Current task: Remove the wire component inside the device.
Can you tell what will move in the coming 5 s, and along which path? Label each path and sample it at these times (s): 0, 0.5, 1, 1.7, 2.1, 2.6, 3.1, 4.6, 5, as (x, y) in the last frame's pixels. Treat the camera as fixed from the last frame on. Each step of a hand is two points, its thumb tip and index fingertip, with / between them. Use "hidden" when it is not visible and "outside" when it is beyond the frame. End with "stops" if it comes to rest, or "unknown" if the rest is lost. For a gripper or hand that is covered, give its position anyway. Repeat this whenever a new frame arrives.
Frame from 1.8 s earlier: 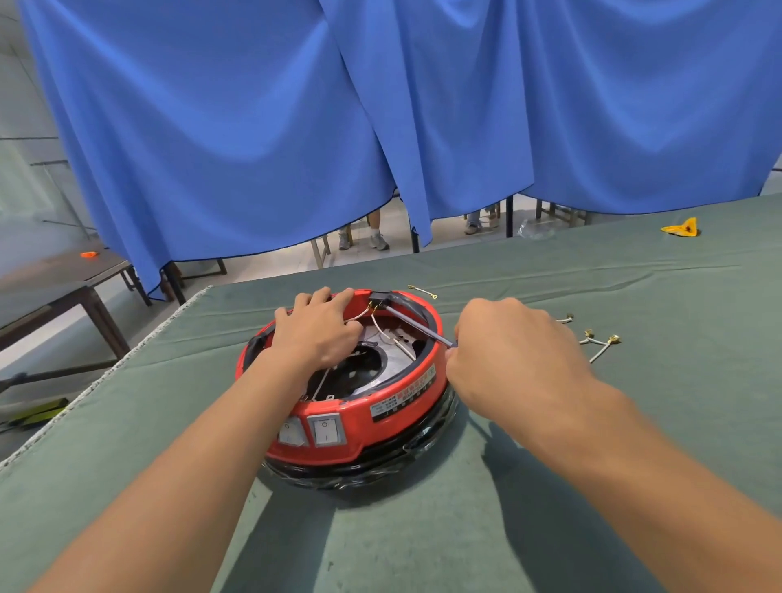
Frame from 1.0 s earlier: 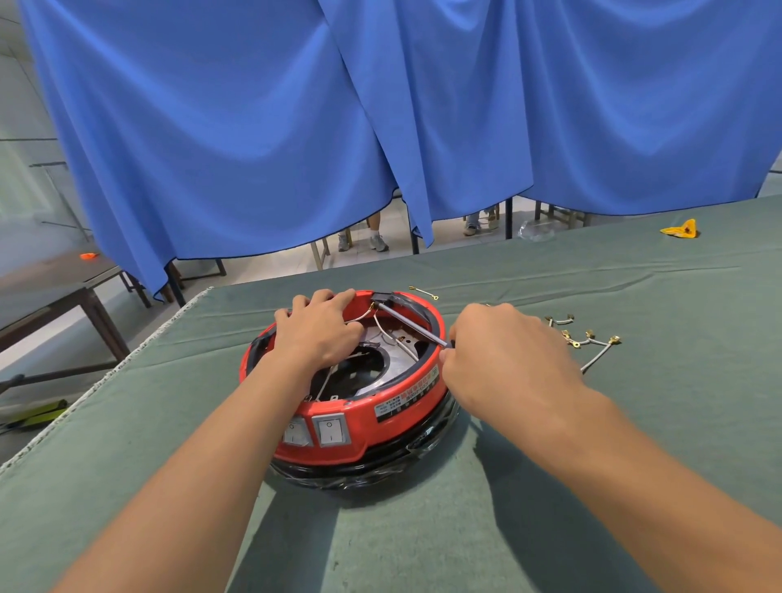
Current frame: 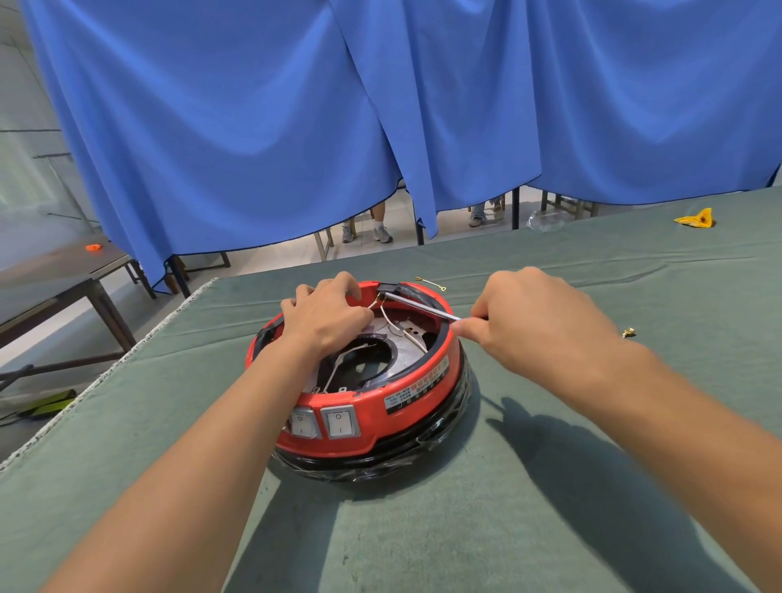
navy and orange screwdriver: (457, 319) (467, 319) (451, 322) (472, 316) (473, 319) (440, 325) (434, 329) (466, 328) (477, 325)
short white wire: (371, 304) (368, 307) (366, 307) (363, 304) (363, 305) (362, 304) (364, 303) hidden (312, 325)
left hand: (363, 311)/(360, 295) (372, 317)/(358, 308) (374, 316)/(363, 310) (370, 309)/(356, 308) (367, 306)/(355, 310) (366, 315)/(345, 269) (358, 318)/(348, 275) (307, 316)/(315, 309) (277, 303)/(287, 309)
right hand: (450, 315)/(505, 329) (458, 315)/(494, 329) (460, 318)/(487, 327) (458, 311)/(495, 325) (459, 315)/(501, 328) (447, 328)/(449, 332) (448, 329)/(461, 340) (445, 313)/(467, 340) (462, 315)/(478, 343)

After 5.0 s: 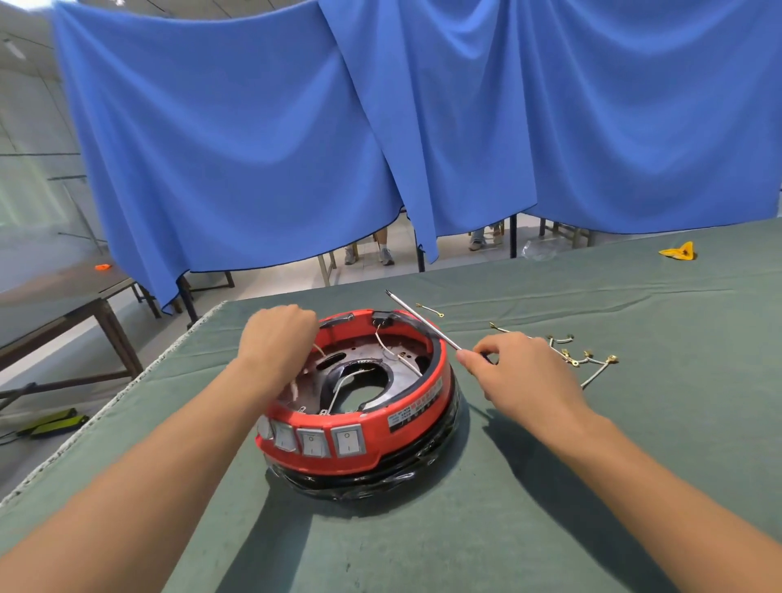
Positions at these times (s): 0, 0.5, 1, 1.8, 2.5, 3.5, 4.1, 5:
navy and orange screwdriver: (469, 352) (467, 342) (505, 326) (448, 335) (442, 352) (444, 352) (445, 349) (455, 345)
short white wire: (319, 350) (374, 305) (428, 292) hidden hidden hidden hidden hidden
left hand: (288, 329)/(296, 335) (352, 303)/(344, 318) (407, 285)/(402, 297) (361, 340)/(365, 304) (365, 347)/(361, 299) stops
right hand: (456, 342)/(471, 368) (453, 324)/(460, 352) (500, 314)/(497, 334) (465, 335)/(466, 351) (453, 345)/(474, 359) (439, 344)/(451, 345) (440, 346)/(459, 346) (456, 339)/(473, 350)

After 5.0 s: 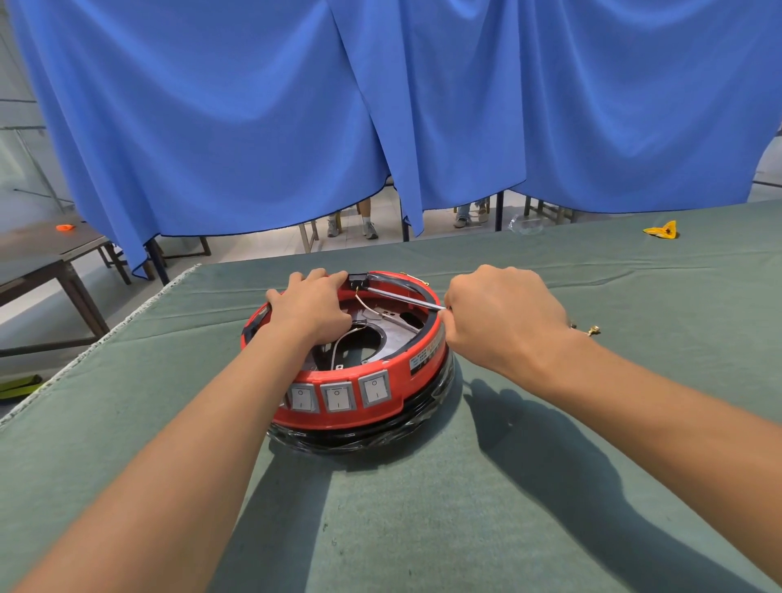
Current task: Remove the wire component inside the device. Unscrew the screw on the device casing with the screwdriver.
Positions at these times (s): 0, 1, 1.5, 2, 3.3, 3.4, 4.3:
red and black round cooker base: (349, 363) (349, 363) (349, 363) (349, 366) (349, 366) (349, 366) (329, 410)
navy and orange screwdriver: (442, 308) (448, 302) (454, 303) (455, 311) (545, 274) (561, 267) (504, 342)
long white wire harness: (381, 313) (381, 313) (381, 313) (389, 331) (487, 176) (500, 184) (501, 326)
left hand: (350, 310)/(346, 265) (352, 306)/(346, 264) (346, 310)/(345, 269) (367, 328)/(385, 319) (448, 203)/(453, 217) (467, 210)/(475, 224) (432, 316)/(439, 332)
right hand: (444, 303)/(461, 314) (441, 298)/(465, 306) (443, 297)/(469, 306) (439, 302)/(461, 325) (494, 253)/(494, 249) (509, 252)/(511, 259) (520, 337)/(522, 332)

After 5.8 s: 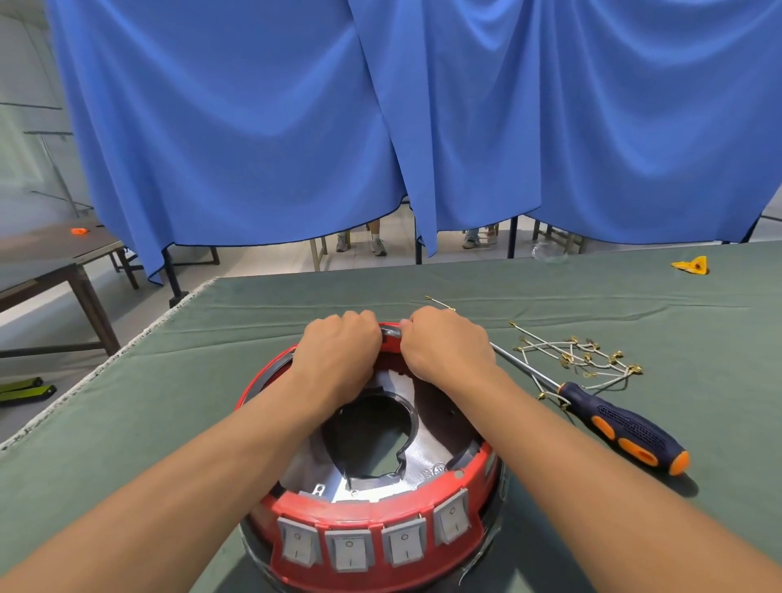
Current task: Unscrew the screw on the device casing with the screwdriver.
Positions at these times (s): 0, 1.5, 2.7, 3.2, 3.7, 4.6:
red and black round cooker base: (373, 462) (372, 464) (377, 464) (382, 454) (384, 451) (371, 426)
navy and orange screwdriver: (574, 396) (574, 396) (574, 396) (574, 396) (574, 396) (559, 392)
small black power socket: (390, 331) (389, 331) (394, 316) (456, 285) (499, 340) (501, 343)
left hand: (369, 340)/(365, 326) (375, 334)/(366, 326) (399, 311)/(402, 286) (390, 323)/(389, 280) (396, 335)/(407, 313) (421, 330)/(411, 344)
right hand: (406, 316)/(412, 333) (410, 318)/(416, 332) (395, 302)/(388, 305) (458, 278)/(459, 283) (506, 337)/(492, 332) (568, 378)/(579, 357)

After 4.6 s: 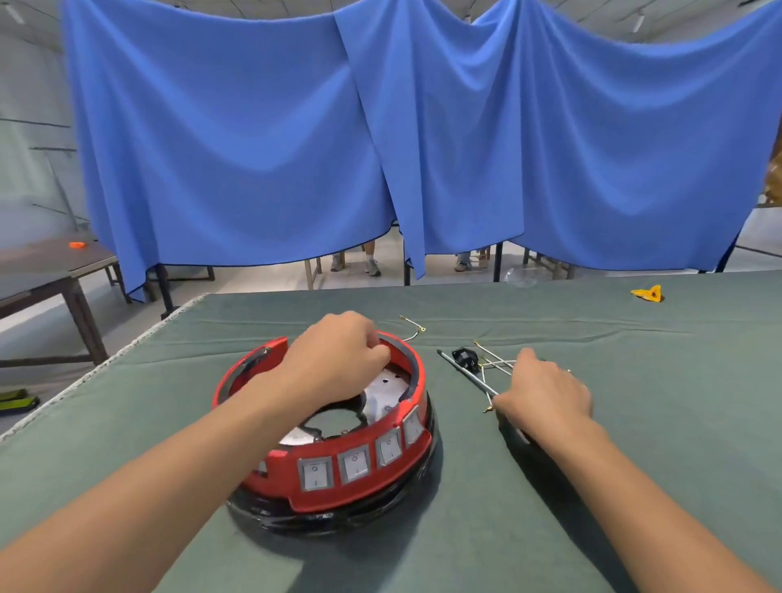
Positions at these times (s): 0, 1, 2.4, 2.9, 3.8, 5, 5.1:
red and black round cooker base: (328, 428) (317, 381) (311, 357) (346, 340) (344, 343) (333, 345) (335, 345)
navy and orange screwdriver: (503, 403) (462, 372) (466, 254) (438, 245) (418, 248) (364, 188) (365, 190)
left hand: (378, 344)/(370, 356) (378, 368)/(369, 378) (350, 343)/(344, 361) (392, 353)/(376, 346) (385, 348)/(372, 335) (337, 337)/(357, 336) (336, 336)/(350, 337)
right hand: (513, 392)/(524, 373) (467, 367)/(453, 356) (444, 255)/(466, 278) (424, 243)/(452, 269) (409, 248)/(435, 271) (371, 200)/(379, 212) (369, 199)/(384, 214)

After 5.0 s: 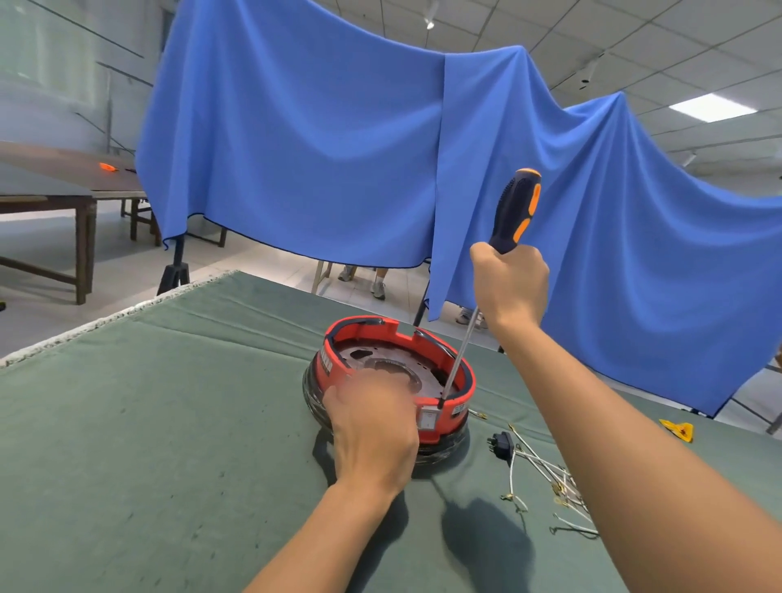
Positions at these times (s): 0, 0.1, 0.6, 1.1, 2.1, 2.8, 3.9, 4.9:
red and black round cooker base: (389, 390) (390, 390) (392, 392) (394, 392) (391, 394) (390, 390) (398, 396) (411, 399)
navy and orange screwdriver: (500, 248) (513, 255) (548, 292) (488, 276) (464, 265) (423, 263) (607, 393) (583, 465)
left hand: (403, 386)/(412, 387) (399, 384)/(403, 384) (391, 381)/(393, 394) (393, 383)/(395, 398) (393, 384)/(395, 397) (395, 384)/(396, 392) (416, 394)/(420, 391) (425, 398)/(432, 400)
right hand: (482, 255)/(495, 273) (491, 257)/(509, 281) (514, 288)/(537, 319) (469, 274)/(482, 298) (450, 264)/(483, 281) (415, 253)/(421, 265) (610, 372)/(610, 391) (591, 453)/(585, 460)

